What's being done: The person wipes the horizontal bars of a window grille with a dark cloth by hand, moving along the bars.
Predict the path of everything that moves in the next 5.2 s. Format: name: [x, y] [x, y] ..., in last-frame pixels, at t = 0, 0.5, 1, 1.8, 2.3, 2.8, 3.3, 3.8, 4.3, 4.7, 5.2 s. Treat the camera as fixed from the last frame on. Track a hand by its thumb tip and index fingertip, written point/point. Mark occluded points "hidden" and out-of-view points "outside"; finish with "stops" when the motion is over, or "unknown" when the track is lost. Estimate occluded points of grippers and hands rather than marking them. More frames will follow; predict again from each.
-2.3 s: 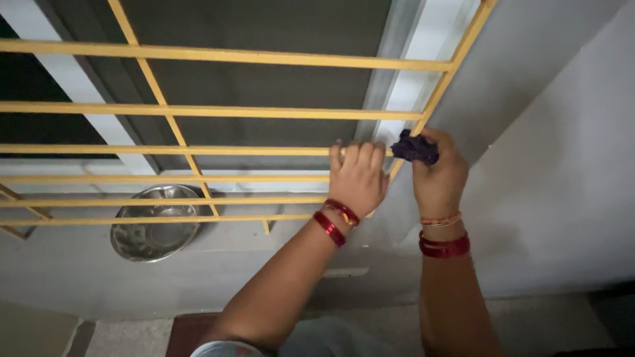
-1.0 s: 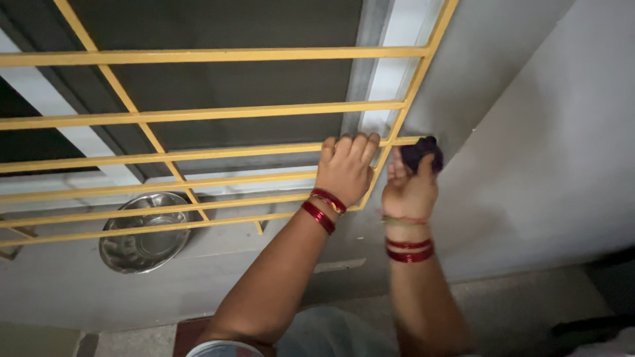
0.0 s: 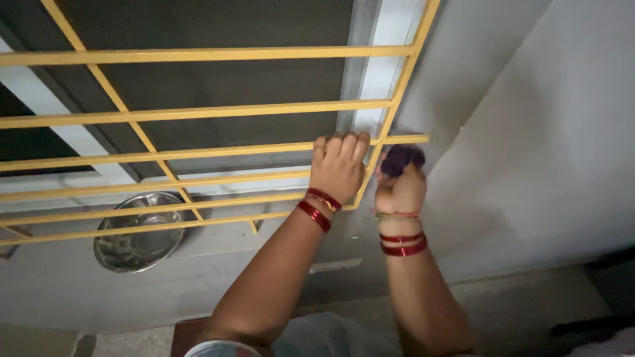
dark purple cloth: [402, 160] [407, 145] [387, 149] [406, 140] [411, 145] [410, 139] [392, 144] [399, 119] [393, 133] [411, 86] [411, 105]
left hand: [357, 156]/[364, 132] [356, 156]/[363, 133] [358, 152]/[364, 130] [355, 153]/[367, 128] [361, 155]/[368, 128] [361, 154]/[368, 129] [360, 155]/[367, 130] [362, 161]/[368, 133] [361, 163]/[367, 131] [366, 144]/[370, 115] [368, 125]/[370, 104]
right hand: [405, 161]/[405, 151] [423, 153]/[413, 142] [395, 133]/[394, 129] [435, 124]/[426, 121] [402, 151]/[426, 145] [408, 139]/[424, 123] [390, 145]/[396, 128] [390, 115]/[404, 109] [377, 130]/[397, 117] [402, 87]/[418, 61] [400, 92]/[419, 80]

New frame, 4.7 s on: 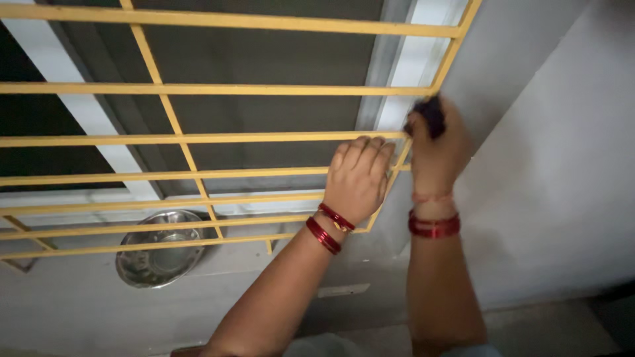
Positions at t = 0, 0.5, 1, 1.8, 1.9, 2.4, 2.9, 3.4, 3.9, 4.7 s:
dark purple cloth: [428, 117] [427, 134] [437, 126] [437, 122] [447, 104] [447, 140] [423, 150] [402, 139] [410, 145] hidden
left hand: [383, 168]/[389, 142] [385, 151]/[389, 132] [377, 155]/[390, 131] [377, 158]/[392, 129] [377, 160]/[392, 127] [375, 161]/[386, 132] [420, 165]/[416, 134] [408, 149]/[394, 137] [411, 148]/[405, 142] [480, 146]/[455, 145]
right hand: [419, 117]/[434, 94] [417, 121]/[435, 112] [424, 113]/[440, 110] [417, 109]/[450, 90] [427, 108]/[471, 77] [441, 141]/[462, 129] [447, 159]/[467, 126] [462, 139]/[437, 130] [447, 150]/[465, 132] [431, 146]/[462, 137]

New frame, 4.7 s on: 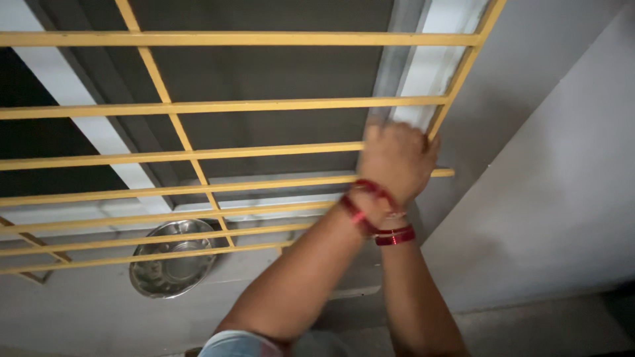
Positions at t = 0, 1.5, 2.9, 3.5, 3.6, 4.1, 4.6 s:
dark purple cloth: hidden [344, 152] [351, 159] [338, 153] [289, 152] [349, 154] [387, 144]
left hand: [438, 144]/[416, 144] [335, 154]/[335, 145] [341, 165]/[343, 149] [329, 159]/[331, 148] [290, 166]/[285, 149] [345, 156]/[346, 146] [382, 149]/[381, 137]
right hand: [399, 146]/[430, 135] [393, 172]/[398, 136] [378, 159]/[373, 146] [375, 161]/[371, 148] [379, 162]/[371, 145] [385, 162]/[382, 135] [384, 147]/[388, 126]

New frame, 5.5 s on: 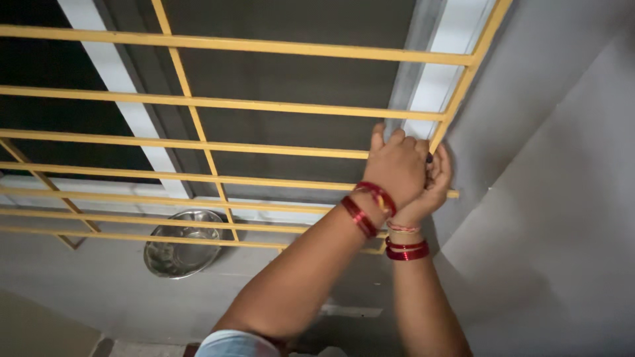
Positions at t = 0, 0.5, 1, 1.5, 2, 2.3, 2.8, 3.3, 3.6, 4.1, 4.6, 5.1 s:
dark purple cloth: [429, 158] [431, 157] [371, 156] [325, 155] [322, 157] [364, 156] [339, 155] [353, 128] [333, 136] [335, 131] [334, 111] [328, 116]
left hand: [422, 163]/[420, 152] [425, 166]/[420, 154] [369, 160]/[363, 151] [326, 160]/[318, 144] [318, 158]/[315, 144] [352, 161]/[355, 142] [346, 158]/[342, 134] [314, 147]/[299, 143] [317, 146]/[304, 143] [313, 145]/[300, 144] [308, 149]/[297, 147] [306, 148]/[297, 149]
right hand: [429, 164]/[443, 147] [403, 162]/[445, 142] [413, 179]/[433, 147] [400, 181]/[400, 151] [402, 176]/[395, 151] [372, 165]/[367, 142] [344, 172]/[347, 145] [333, 129]/[354, 126] [329, 145]/[327, 129] [324, 134]/[322, 127] [315, 120]/[323, 119] [324, 113]/[324, 115]

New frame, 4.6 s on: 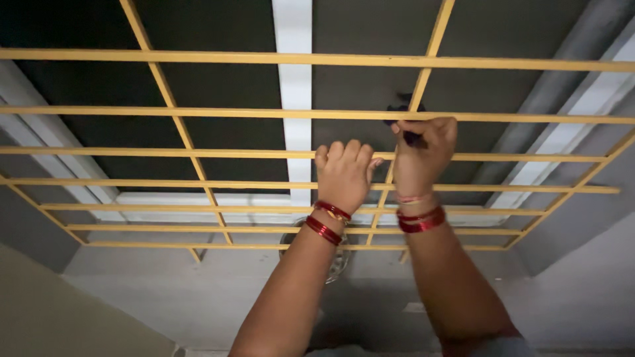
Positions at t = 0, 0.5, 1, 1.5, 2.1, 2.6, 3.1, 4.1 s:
dark purple cloth: [408, 121] [406, 126] [397, 144] [417, 152] [391, 154] [387, 154] [372, 158] [388, 157]
left hand: [379, 158]/[367, 156] [376, 158]/[367, 158] [376, 161]/[366, 159] [380, 165]/[368, 160] [379, 178]/[368, 128] [393, 177]/[384, 135] [353, 170]/[359, 148] [388, 145]/[383, 134]
right hand: [387, 130]/[397, 129] [401, 123]/[403, 126] [404, 142]/[401, 139] [418, 171]/[406, 147] [390, 163]/[379, 150] [392, 161]/[395, 152] [416, 162]/[415, 147] [410, 153]/[416, 143]

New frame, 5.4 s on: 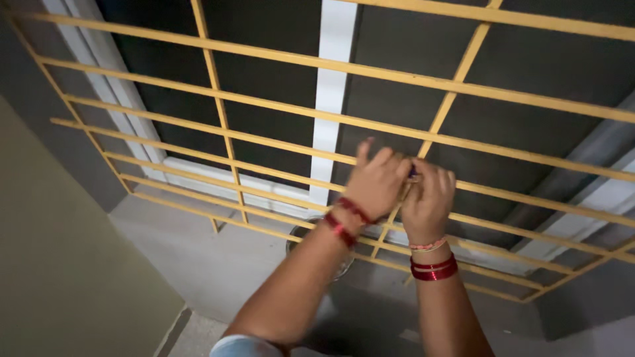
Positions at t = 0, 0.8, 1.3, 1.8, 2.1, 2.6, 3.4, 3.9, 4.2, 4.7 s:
dark purple cloth: [411, 172] [334, 176] [363, 194] [396, 197] [345, 170] [330, 175] [395, 161] [335, 154] [349, 185] [396, 193]
left hand: [395, 180]/[400, 171] [346, 166]/[336, 162] [374, 169]/[366, 162] [408, 174]/[408, 158] [358, 158]/[349, 147] [342, 160]/[334, 148] [392, 167]/[385, 159] [337, 153]/[330, 148] [356, 157]/[350, 148] [406, 167]/[402, 157]
right hand: [417, 175]/[412, 161] [418, 175]/[412, 165] [413, 177]/[409, 164] [427, 179]/[427, 162] [418, 181]/[407, 165] [426, 186]/[414, 166] [425, 186]/[425, 167] [418, 186]/[421, 165] [418, 183]/[418, 163] [441, 185]/[446, 166]

